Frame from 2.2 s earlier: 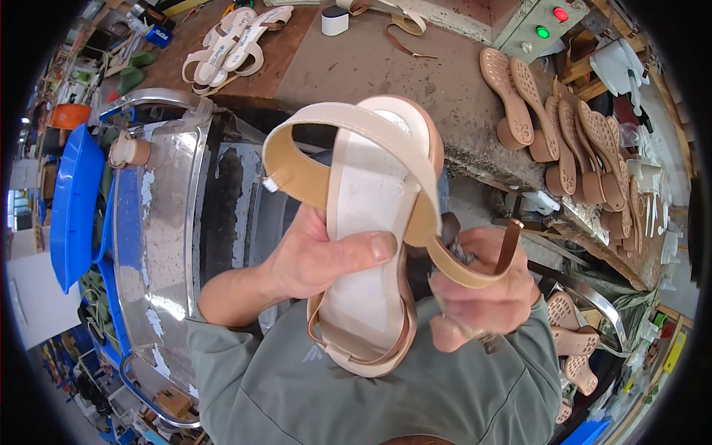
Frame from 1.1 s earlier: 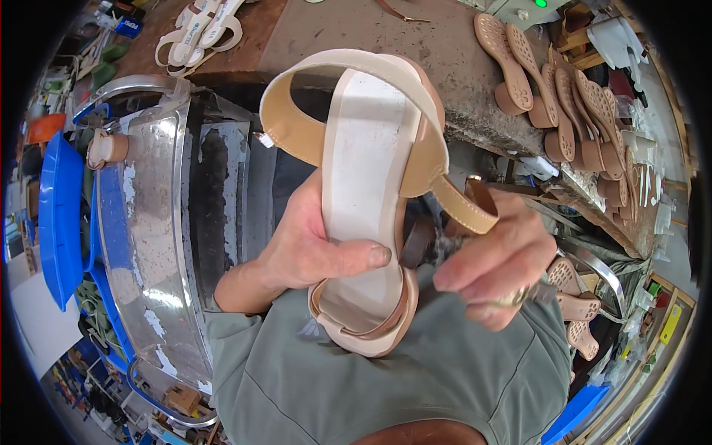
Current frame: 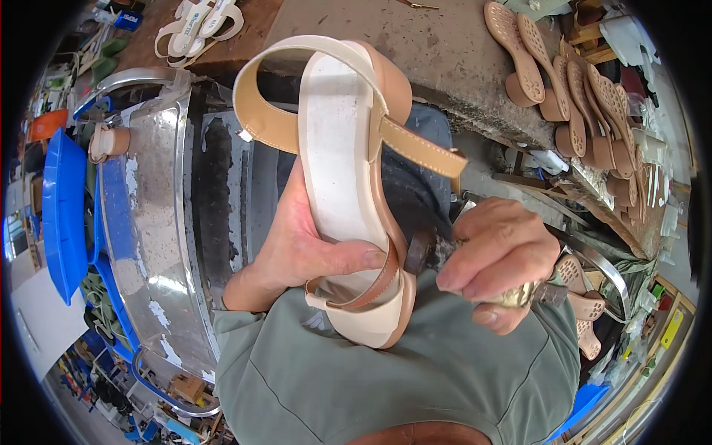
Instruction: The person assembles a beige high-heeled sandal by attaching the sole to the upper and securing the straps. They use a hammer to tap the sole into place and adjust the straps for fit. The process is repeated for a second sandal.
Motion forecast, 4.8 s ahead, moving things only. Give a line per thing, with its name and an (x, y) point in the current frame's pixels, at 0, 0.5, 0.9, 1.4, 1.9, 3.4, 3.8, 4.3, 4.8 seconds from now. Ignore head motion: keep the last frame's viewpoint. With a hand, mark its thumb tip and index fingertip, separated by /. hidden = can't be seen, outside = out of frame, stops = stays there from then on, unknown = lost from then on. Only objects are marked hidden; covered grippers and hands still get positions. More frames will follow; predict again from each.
beige high-heeled sandal: (347, 195) (339, 186) (346, 182) (372, 181) (340, 175) (423, 168) (420, 165) (435, 113) (364, 171)
hammer with wrapped head: (489, 278) (487, 288) (516, 227) (524, 268) (488, 192) (470, 72) stops
left hand: (382, 258)/(347, 134) (370, 262)/(333, 128) (378, 240)/(364, 136) (393, 265)/(391, 145) (369, 206)/(352, 125) (449, 201)/(436, 159) (405, 152)/(430, 107) (353, 158)/(353, 102) (245, 190)/(260, 79)
right hand: (480, 315)/(477, 291) (475, 313)/(468, 301) (516, 265)/(502, 223) (514, 306)/(513, 279) (484, 222)/(470, 182) (461, 196)/(457, 84) (445, 158)/(437, 84) (521, 88)/(517, 72) (475, 195)/(437, 159)

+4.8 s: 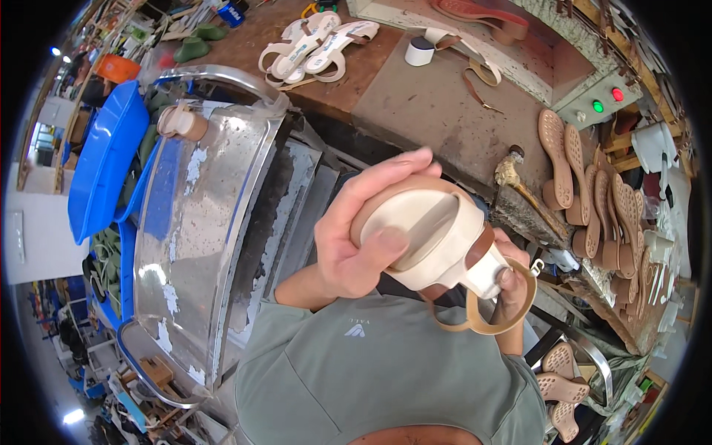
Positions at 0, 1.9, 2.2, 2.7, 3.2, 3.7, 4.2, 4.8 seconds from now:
beige high-heeled sandal: (439, 245) (165, 164) stops
cream strapped sandal upper: (462, 51) (462, 51) (462, 51) (462, 51) (462, 51) (444, 23) (382, 143) (416, 204)
cream strapped sandal upper: (332, 47) (332, 47) (335, 46) (349, 44) (529, 51) (514, 44) (454, 43) (454, 43)
left hand: (395, 239)/(405, 163) (209, 111)/(195, 102) (321, 65)/(319, 65) (355, 53)/(353, 58) (378, 79)/(390, 78) (408, 8)/(408, 8) (340, 120)/(346, 112) (412, 168)/(422, 161)
right hand: (502, 277)/(479, 245) (499, 78)/(504, 81) (475, 136)/(474, 135) (450, 112)/(450, 109) (538, 128)/(528, 103) (537, 85)/(532, 77) (487, 68)/(471, 50) (495, 25)/(508, 16)

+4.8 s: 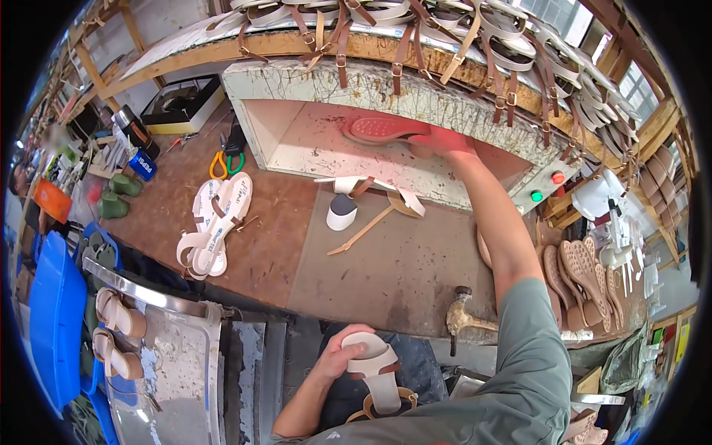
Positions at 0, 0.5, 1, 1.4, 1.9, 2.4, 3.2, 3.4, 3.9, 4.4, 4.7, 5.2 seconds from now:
cream strapped sandal upper: (376, 373) (367, 375) (389, 381) (457, 355) (405, 384) (403, 384) (408, 388) (409, 396) (412, 400) (412, 397) (415, 396) (435, 397)
tan block-heeled sole: (395, 131) (393, 209) (399, 322) (390, 290) (381, 340) (384, 350) (393, 360) (394, 371) (405, 377) (410, 374) (410, 376) (420, 374)
left hand: (363, 346)/(370, 332) (337, 346)/(345, 326) (358, 353)/(372, 330) (346, 281)/(325, 270) (380, 347)/(380, 327) (391, 372)/(387, 332) (399, 372)/(397, 342) (400, 375)/(396, 349) (407, 381)/(411, 358) (417, 380)/(418, 361) (419, 381)/(421, 364) (434, 401)/(423, 375)
right hand: (415, 139)/(427, 120) (424, 228)/(437, 190) (409, 393)/(392, 383) (462, 370)/(448, 359) (418, 385)/(413, 388) (416, 390)/(409, 383) (420, 397)/(417, 387) (419, 402)/(416, 394) (419, 403)/(414, 395) (417, 402)/(413, 394) (415, 402)/(412, 393) (442, 398)/(437, 393)

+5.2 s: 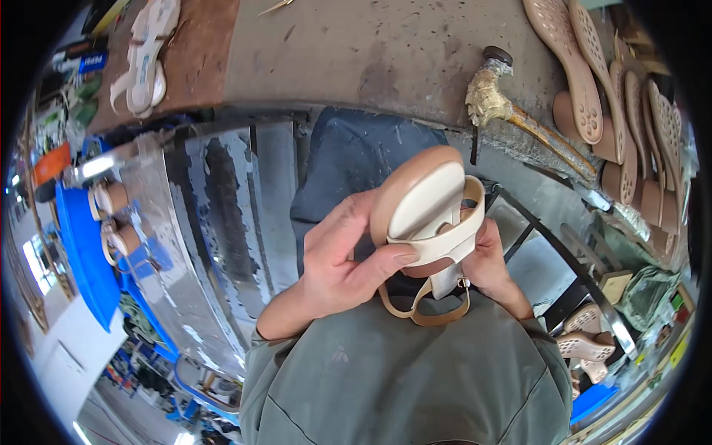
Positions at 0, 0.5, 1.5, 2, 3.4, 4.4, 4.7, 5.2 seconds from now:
cream strapped sandal upper: (436, 234) (406, 280) (329, 330) (416, 251) (387, 280) (405, 314) (409, 379) (397, 394)
tan block-heeled sole: (406, 189) (370, 240) (314, 297) (370, 192) (355, 263) (404, 279) (414, 327) (379, 353)
left hand: (414, 252)/(399, 194) (365, 293)/(330, 250) (294, 339)/(280, 313) (275, 221)/(337, 202) (335, 281)/(363, 213) (393, 307)/(390, 239) (400, 362)/(419, 285) (356, 390)/(386, 300)
right hand: (447, 239)/(442, 227) (421, 275)/(411, 261) (358, 319)/(353, 295) (438, 226)/(421, 206) (386, 302)/(403, 247) (413, 316)/(421, 254) (424, 355)/(444, 300) (404, 367)/(404, 337)

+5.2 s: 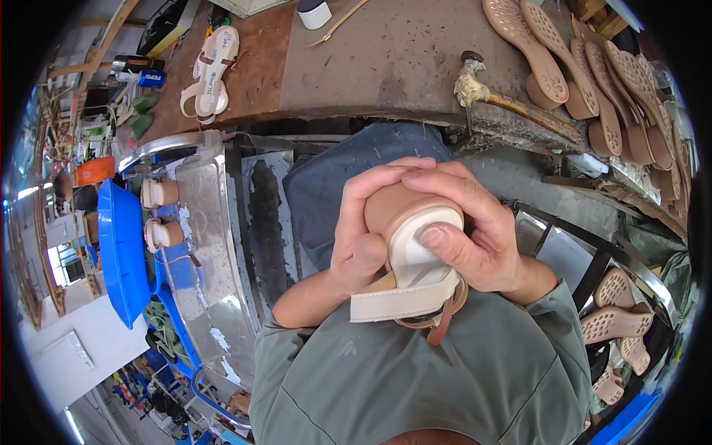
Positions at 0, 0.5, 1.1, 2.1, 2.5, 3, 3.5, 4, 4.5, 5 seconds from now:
cream strapped sandal upper: (417, 267) (396, 266) (397, 273) (460, 232) (452, 248) (438, 245) (444, 250) (364, 239) (373, 244) (379, 244)
tan block-heeled sole: (395, 209) (378, 195) (395, 204) (441, 204) (437, 233) (423, 225) (422, 216) (400, 232) (410, 234) (414, 243)
left hand: (377, 248)/(396, 167) (366, 206)/(385, 162) (382, 239)/(382, 203) (384, 242)/(388, 172) (422, 289)/(429, 252) (412, 276)/(418, 251) (422, 268)/(413, 243) (366, 233)/(384, 201) (386, 255)/(379, 202) (394, 249)/(388, 201)
right hand: (421, 243)/(411, 182) (392, 237)/(381, 175) (405, 233)/(363, 206) (488, 162)/(457, 102) (498, 152)/(447, 116) (464, 166)/(428, 128) (461, 186)/(435, 140) (437, 174)/(390, 137) (404, 253)/(362, 219) (416, 281)/(359, 212)

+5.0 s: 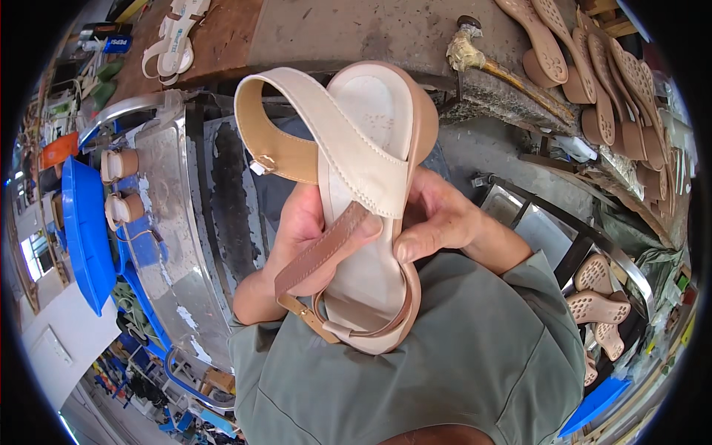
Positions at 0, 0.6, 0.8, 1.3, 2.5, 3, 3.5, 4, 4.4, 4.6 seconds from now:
cream strapped sandal upper: (362, 211) (369, 212) (370, 213) (369, 210) (417, 236) (385, 251) (371, 279) (360, 254) (313, 186) (321, 226)
tan block-heeled sole: (403, 211) (421, 217) (412, 218) (415, 202) (384, 181) (349, 206) (328, 222) (323, 192) (327, 155) (360, 217)
left hand: (380, 218)/(372, 161) (388, 250)/(370, 155) (390, 243)/(374, 153) (387, 229)/(399, 163) (362, 236)/(396, 155) (326, 221)/(391, 158) (327, 272)/(373, 172) (314, 210)/(378, 148) (226, 157)/(229, 124) (254, 144)/(265, 109)
right hand: (407, 258)/(337, 174) (419, 293)/(328, 214) (408, 259)/(342, 183) (403, 226)/(325, 153) (438, 201)/(407, 116) (386, 249)/(355, 158) (350, 274)/(320, 209) (347, 235)/(316, 179) (452, 221)/(434, 161) (390, 241)/(370, 235)

